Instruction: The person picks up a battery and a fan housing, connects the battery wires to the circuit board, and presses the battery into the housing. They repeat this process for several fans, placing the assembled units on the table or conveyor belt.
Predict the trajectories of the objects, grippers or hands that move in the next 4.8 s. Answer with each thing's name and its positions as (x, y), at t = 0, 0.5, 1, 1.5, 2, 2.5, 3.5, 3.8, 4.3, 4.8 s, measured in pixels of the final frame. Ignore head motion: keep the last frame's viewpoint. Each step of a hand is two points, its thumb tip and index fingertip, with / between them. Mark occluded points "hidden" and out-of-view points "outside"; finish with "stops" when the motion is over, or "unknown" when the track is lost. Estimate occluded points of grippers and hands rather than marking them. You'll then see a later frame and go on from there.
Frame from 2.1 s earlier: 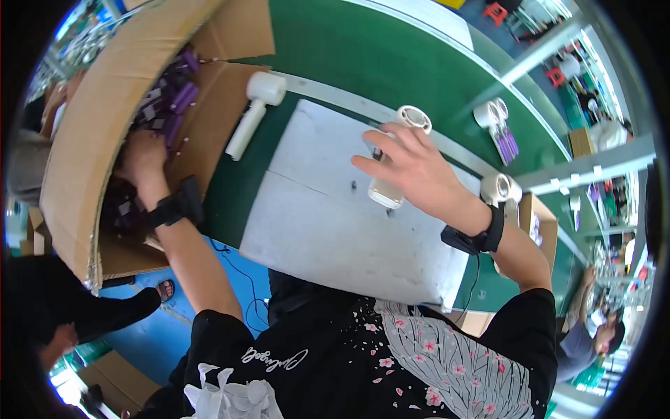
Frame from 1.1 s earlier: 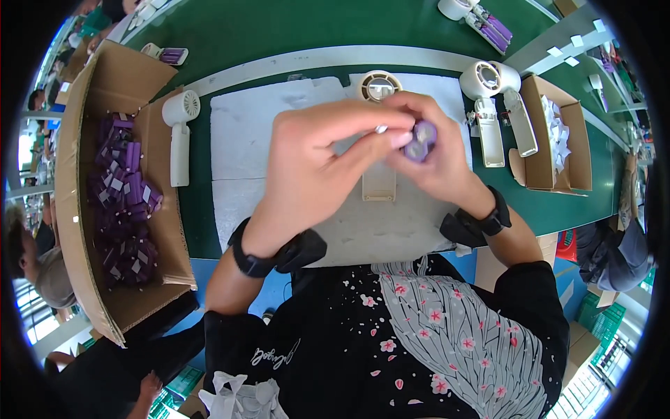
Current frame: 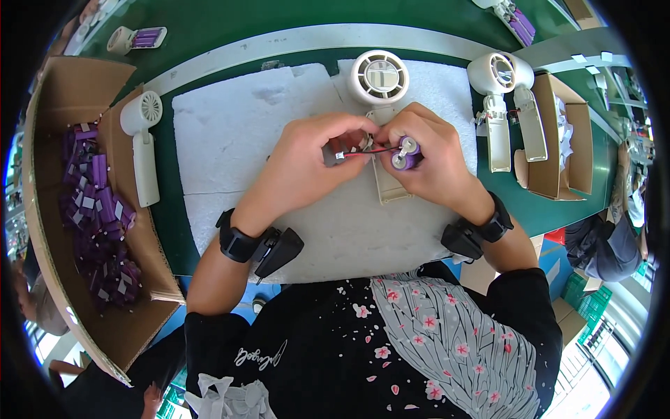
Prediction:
purple battery pack: (406, 153) (402, 161) (408, 153) (424, 152) (419, 150) (413, 151) (418, 153) (415, 146) (408, 146) (410, 145)
left hand: (365, 161)/(371, 135) (350, 159)/(369, 146) (352, 156)/(371, 143) (370, 150)/(367, 135) (365, 153)/(373, 131) (358, 150)/(363, 120) (364, 149)/(379, 120) (367, 146)/(385, 113) (355, 144)/(368, 119) (356, 145)/(367, 123)
right hand: (386, 153)/(395, 143) (387, 156)/(393, 150) (378, 152)/(385, 140) (384, 152)/(389, 144) (382, 146)/(380, 138) (380, 150)/(379, 144) (388, 149)/(389, 144) (384, 141)/(391, 110) (374, 143)/(376, 108) (376, 140)/(373, 109)

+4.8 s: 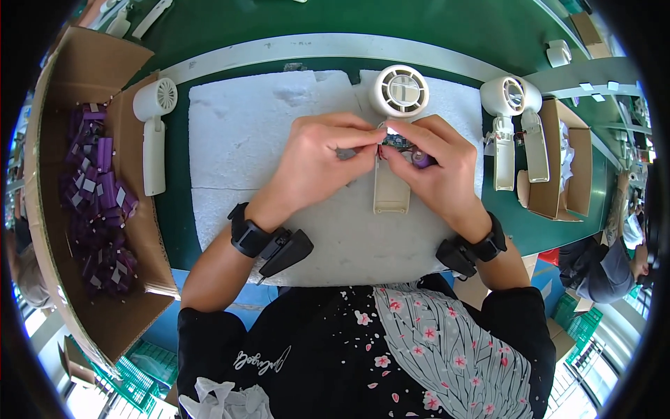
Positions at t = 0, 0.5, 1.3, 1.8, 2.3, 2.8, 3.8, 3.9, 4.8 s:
white handheld fan housing: (396, 132) (394, 132) (395, 133) (397, 133) (376, 118) (378, 118) (376, 119) (376, 118) (371, 119)
left hand: (371, 154)/(383, 133) (379, 158)/(388, 126) (380, 153)/(387, 127) (377, 152)/(402, 137) (364, 138)/(381, 119) (366, 141)/(384, 123) (364, 142)/(383, 121) (362, 143)/(379, 121) (357, 142)/(378, 116)
right hand: (389, 151)/(390, 121) (401, 146)/(403, 128) (399, 146)/(401, 131) (400, 144)/(414, 132) (422, 160)/(414, 132) (433, 156)/(435, 147) (434, 160)/(439, 157) (433, 159)/(439, 155) (428, 158)/(422, 131)

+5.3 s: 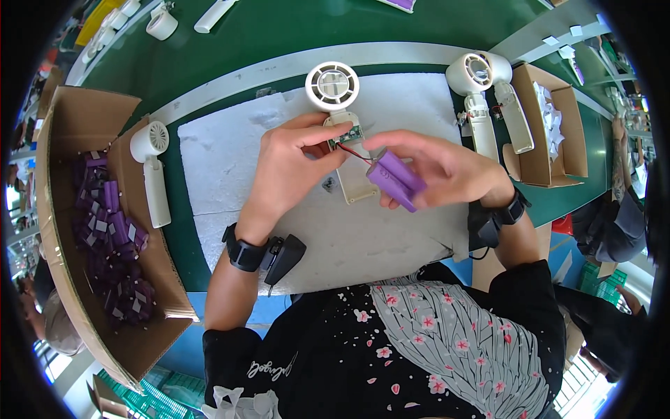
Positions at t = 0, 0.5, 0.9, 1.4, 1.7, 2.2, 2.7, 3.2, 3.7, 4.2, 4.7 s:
white handheld fan housing: (344, 128) (346, 128) (348, 127) (352, 126) (353, 124) (357, 123) (357, 120) (360, 125) (371, 33) outside outside
purple battery pack: (397, 179) (387, 191) (365, 177) (369, 170) (370, 169) (373, 166) (373, 161) (375, 164) (376, 56) (405, 5) (405, 5)
white handheld fan housing: (161, 22) (161, 22) (161, 22) (161, 22) (161, 22) (161, 22) (161, 22) (161, 22) (161, 22) (161, 22) (177, 4)
left hand: (332, 154)/(346, 124) (338, 153)/(351, 125) (329, 150)/(351, 125) (335, 146)/(353, 125) (336, 145)/(352, 124) (350, 171)/(356, 127) (355, 165)/(357, 125) (351, 170)/(358, 128) (342, 138)/(329, 92) (330, 133)/(324, 109) (318, 103)/(313, 91)
right hand: (416, 208)/(365, 153) (403, 223)/(364, 160) (373, 203)/(352, 150) (377, 199)/(361, 166) (377, 197)/(365, 170) (373, 197)/(361, 158) (361, 186)/(348, 142) (366, 190)/(357, 154) (367, 81)/(362, 38) (248, 5)/outside outside

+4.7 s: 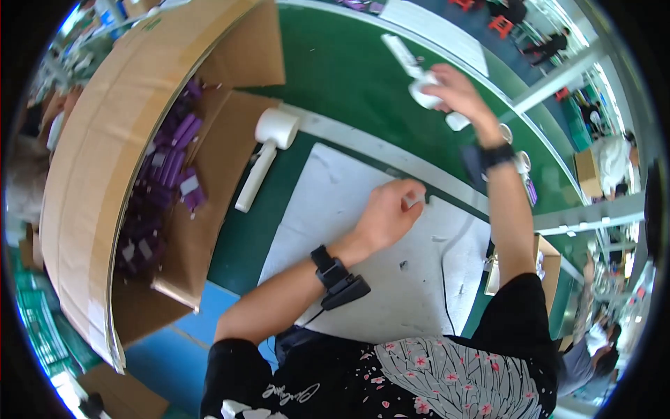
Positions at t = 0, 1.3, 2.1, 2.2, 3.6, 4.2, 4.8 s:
white handheld fan housing: (415, 73) (437, 243) stops
purple battery pack: hidden (433, 286) (408, 249) (407, 247) (435, 248) (448, 261) (427, 259)
left hand: (416, 204)/(417, 193) (418, 289)/(435, 277) (381, 238)/(389, 225) (380, 237)/(391, 226) (389, 241)/(396, 231) (414, 253)/(414, 245) (397, 240)/(399, 236)
right hand: (424, 88)/(427, 73) (415, 277)/(439, 259) (406, 249)/(418, 243) (404, 247)/(416, 240) (426, 248)/(432, 238) (428, 258)/(432, 254) (418, 259)/(417, 258)

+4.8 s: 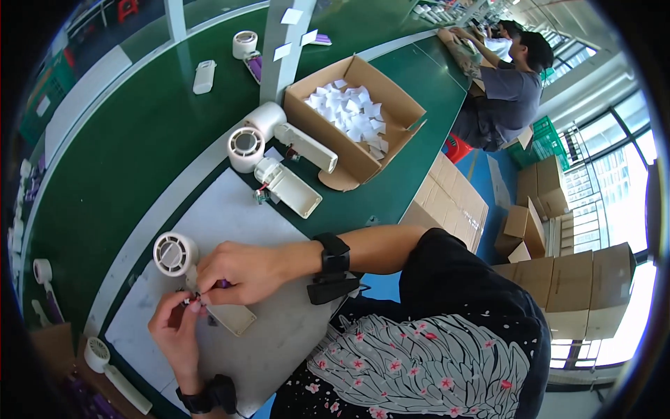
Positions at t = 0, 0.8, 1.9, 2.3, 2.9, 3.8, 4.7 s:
purple battery pack: (221, 285) (222, 261) (237, 271) (229, 280) (229, 272) (232, 263) (234, 265)
left hand: (195, 302)/(191, 297) (204, 296)/(204, 292) (208, 299)/(196, 277) (207, 297)/(192, 273) (207, 296)/(195, 276) (212, 293)/(198, 273) (216, 291)/(199, 272)
right hand: (212, 300)/(213, 298) (216, 285)/(206, 284) (220, 288)/(217, 285) (213, 286)/(195, 274) (215, 283)/(193, 272) (215, 277)/(204, 265) (216, 275)/(209, 267)

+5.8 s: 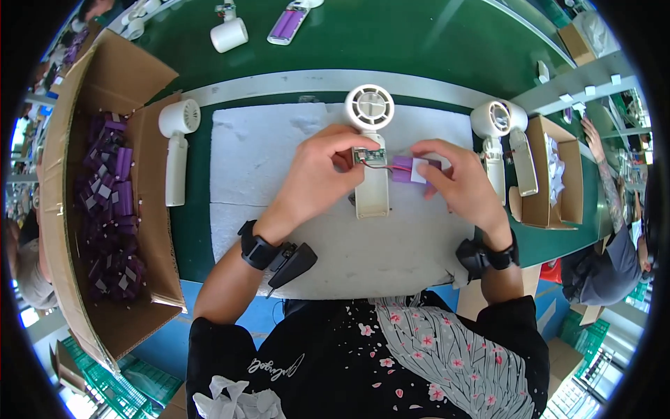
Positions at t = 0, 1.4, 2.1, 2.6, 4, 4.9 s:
purple battery pack: (415, 171) (410, 169) (410, 173) (418, 207) (382, 197) (380, 194)
left hand: (359, 168)/(377, 148) (366, 169)/(381, 151) (363, 168)/(384, 149) (369, 174)/(384, 150) (367, 169)/(387, 152) (371, 193)/(387, 154)
right hand: (418, 182)/(414, 161) (429, 171)/(426, 160) (415, 184)/(406, 153) (429, 234)/(393, 171) (387, 226)/(386, 185) (385, 227)/(412, 222)

